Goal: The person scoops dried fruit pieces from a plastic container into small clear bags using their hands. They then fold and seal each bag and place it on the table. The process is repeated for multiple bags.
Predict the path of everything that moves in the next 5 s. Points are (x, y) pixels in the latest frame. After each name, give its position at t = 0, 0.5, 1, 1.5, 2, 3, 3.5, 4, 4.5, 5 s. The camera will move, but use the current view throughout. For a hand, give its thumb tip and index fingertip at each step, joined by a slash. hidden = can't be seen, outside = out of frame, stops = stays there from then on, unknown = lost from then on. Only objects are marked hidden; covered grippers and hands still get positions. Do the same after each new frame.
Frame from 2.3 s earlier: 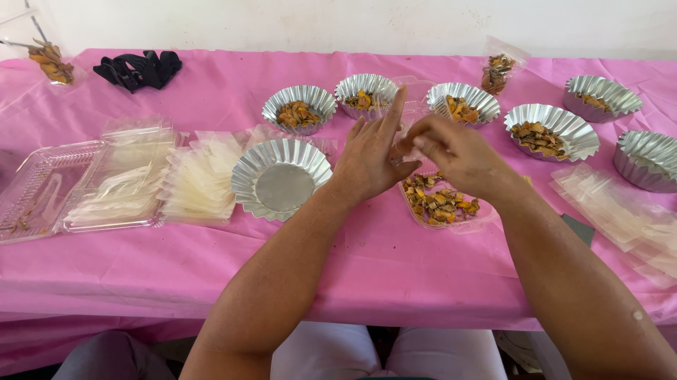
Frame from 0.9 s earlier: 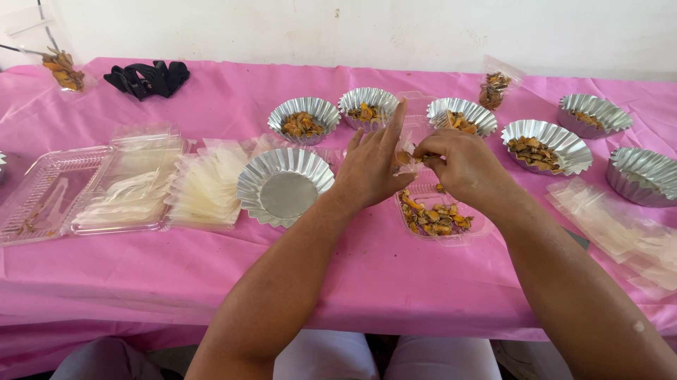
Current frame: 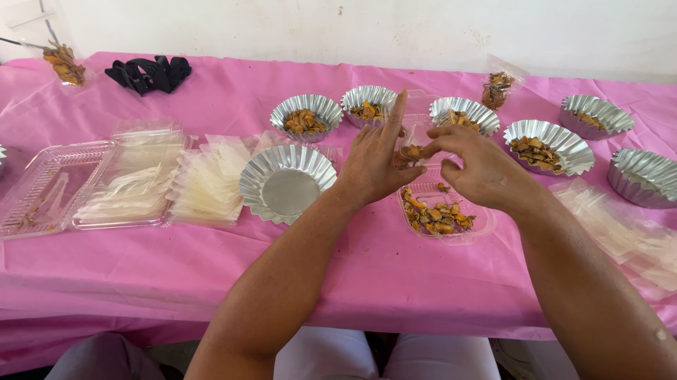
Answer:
small clear zip bag of dried fruit: (409, 154) (413, 152) (410, 159) (421, 141) (424, 139) hidden hidden (408, 117) (407, 138) (411, 148)
left hand: (420, 172)/(402, 96) (427, 166)/(400, 87) (431, 166)/(402, 86) (442, 173)/(395, 83) (448, 184)/(396, 98) unknown
right hand: (446, 162)/(420, 157) (443, 161)/(427, 148) (431, 171)/(407, 143) (441, 127)/(436, 128) (429, 113)/(432, 120) outside outside (420, 120)/(412, 122) (418, 133)/(417, 133) (430, 144)/(419, 149)

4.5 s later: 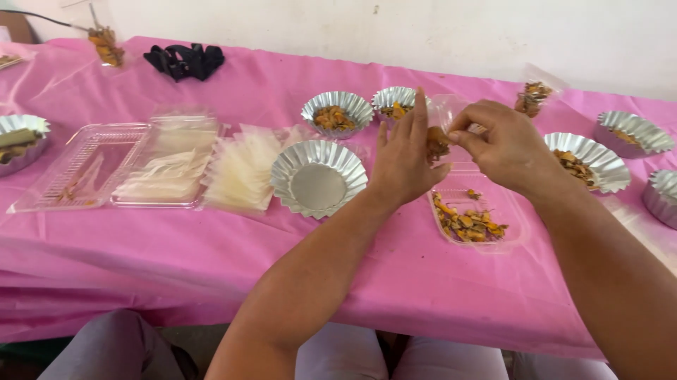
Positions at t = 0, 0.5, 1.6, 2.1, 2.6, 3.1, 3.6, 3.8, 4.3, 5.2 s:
pinch of dried fruit pieces: hidden hidden hidden hidden hidden hidden hidden hidden (452, 227) (455, 126)
left hand: (449, 170)/(420, 91) (453, 178)/(433, 96) (437, 163)/(420, 103) (436, 166)/(424, 104) (437, 170)/(427, 108) (440, 171)/(427, 109) (446, 175)/(436, 111) (443, 166)/(433, 104) (437, 164)/(426, 104) (438, 171)/(429, 109)
right hand: (451, 135)/(450, 136) (461, 148)/(449, 152) (460, 225)/(450, 214) (492, 146)/(489, 134) (448, 121)/(439, 109) (457, 116)/(444, 106) (452, 142)/(440, 140) (471, 117)/(460, 107) (458, 236)/(444, 227) (461, 121)/(461, 111)

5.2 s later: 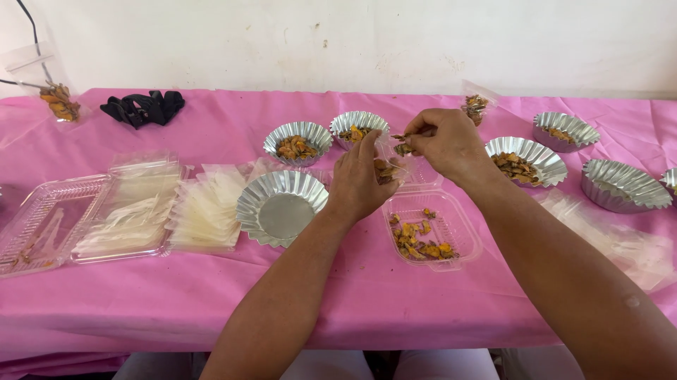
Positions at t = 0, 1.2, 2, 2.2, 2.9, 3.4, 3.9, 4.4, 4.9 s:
pinch of dried fruit pieces: (403, 146) (395, 160) hidden hidden hidden hidden hidden hidden hidden
right hand: (407, 141)/(406, 131) (397, 140)/(395, 141) (414, 172)/(387, 176) (407, 167)/(386, 162) (418, 245)/(408, 238) (426, 148)/(425, 128) (401, 157)/(389, 148) (424, 174)/(388, 171) (440, 209)/(428, 201)

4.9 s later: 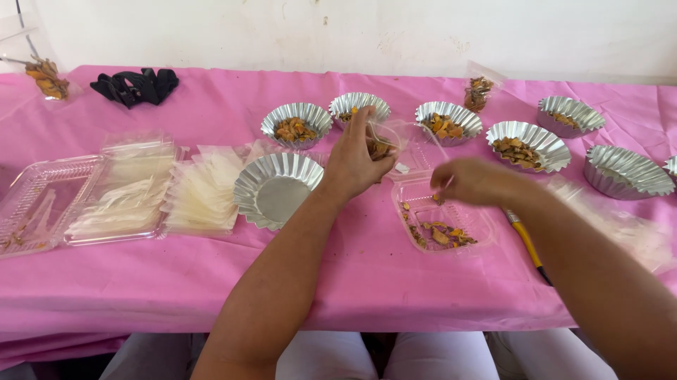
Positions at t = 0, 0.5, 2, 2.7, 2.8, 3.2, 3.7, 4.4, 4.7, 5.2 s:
clear plastic clamshell container: (432, 186) (417, 186) (424, 199) stops
right hand: (441, 192)/(430, 184) (400, 244)/(387, 218) (418, 183)/(409, 170) (407, 115)/(395, 107) (417, 112)/(404, 104) (436, 256)/(424, 242) (425, 208)/(408, 192) (395, 125)/(384, 100) (401, 136)/(402, 135) (410, 135)/(402, 122)

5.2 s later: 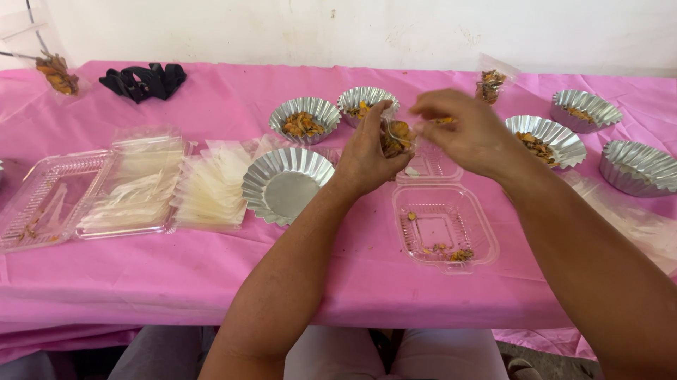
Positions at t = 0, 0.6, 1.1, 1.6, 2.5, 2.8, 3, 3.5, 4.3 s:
clear plastic clamshell container: (440, 196) (440, 196) (440, 196) (440, 196) (443, 212) (436, 205) (435, 205) (436, 208) (427, 215)
right hand: (420, 129)/(411, 116) (425, 215)/(419, 209) (440, 247)/(432, 241) (448, 242)/(445, 245) (456, 251)/(452, 252) (450, 254)/(455, 258) (451, 245)/(431, 228) (463, 250)/(427, 239) (436, 262)/(432, 268)

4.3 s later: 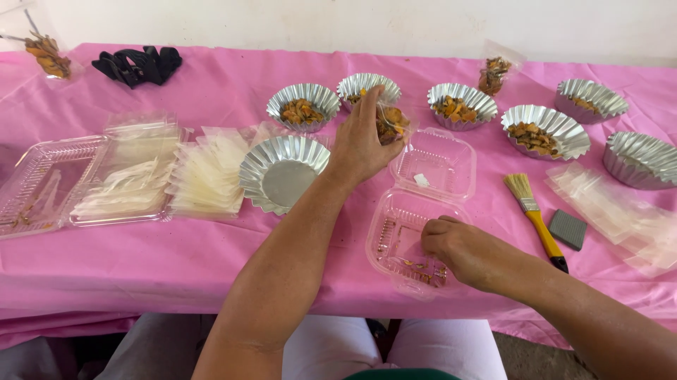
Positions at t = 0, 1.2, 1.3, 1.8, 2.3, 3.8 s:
right hand: (433, 253)/(429, 259) (401, 92)/(392, 84) (403, 90)/(392, 83) (423, 252)/(411, 245) (418, 245)/(420, 248) (422, 260)/(429, 266)

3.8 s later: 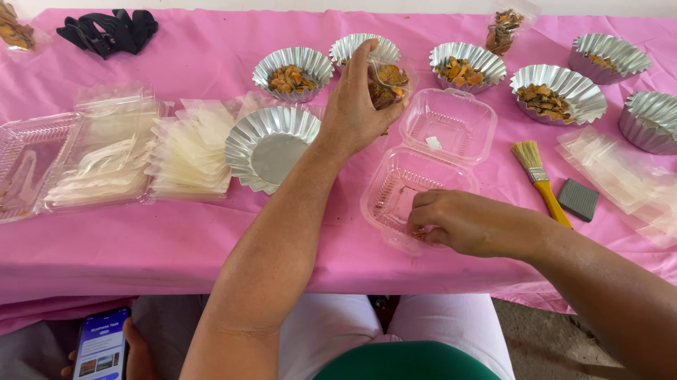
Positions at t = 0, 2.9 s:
clear plastic clamshell container: (429, 167) (395, 195)

